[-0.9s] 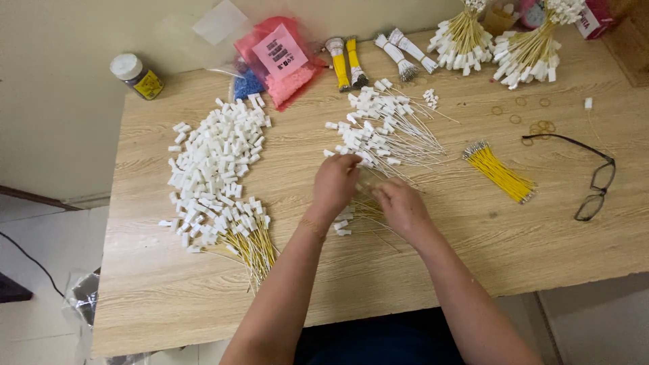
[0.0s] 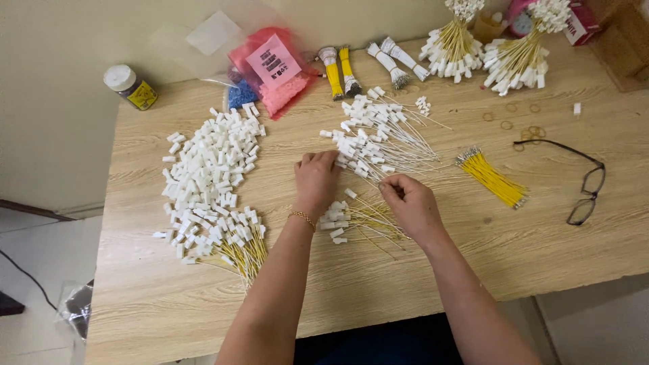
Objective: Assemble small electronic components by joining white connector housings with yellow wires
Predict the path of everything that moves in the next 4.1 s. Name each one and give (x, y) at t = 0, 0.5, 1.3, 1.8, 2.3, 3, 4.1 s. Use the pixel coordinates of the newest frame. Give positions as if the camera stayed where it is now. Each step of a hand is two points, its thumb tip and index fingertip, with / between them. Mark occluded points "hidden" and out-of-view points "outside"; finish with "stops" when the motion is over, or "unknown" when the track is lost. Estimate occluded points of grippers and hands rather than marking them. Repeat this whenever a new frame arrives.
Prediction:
white connector housing with wire: (361, 171) (358, 172) (353, 190) (350, 191) (349, 191) (353, 192) (346, 198)
left hand: (340, 165)/(339, 156) (346, 172)/(344, 162) (349, 194)/(354, 181) (344, 196)/(349, 180) (344, 195)/(349, 181) (349, 196)/(354, 182) (343, 202)/(349, 189)
right hand: (383, 189)/(381, 187) (377, 177)/(377, 176) (371, 190)/(375, 191) (369, 192)/(372, 196) (373, 191)/(373, 195) (371, 195)/(369, 195) (357, 202)/(359, 204)

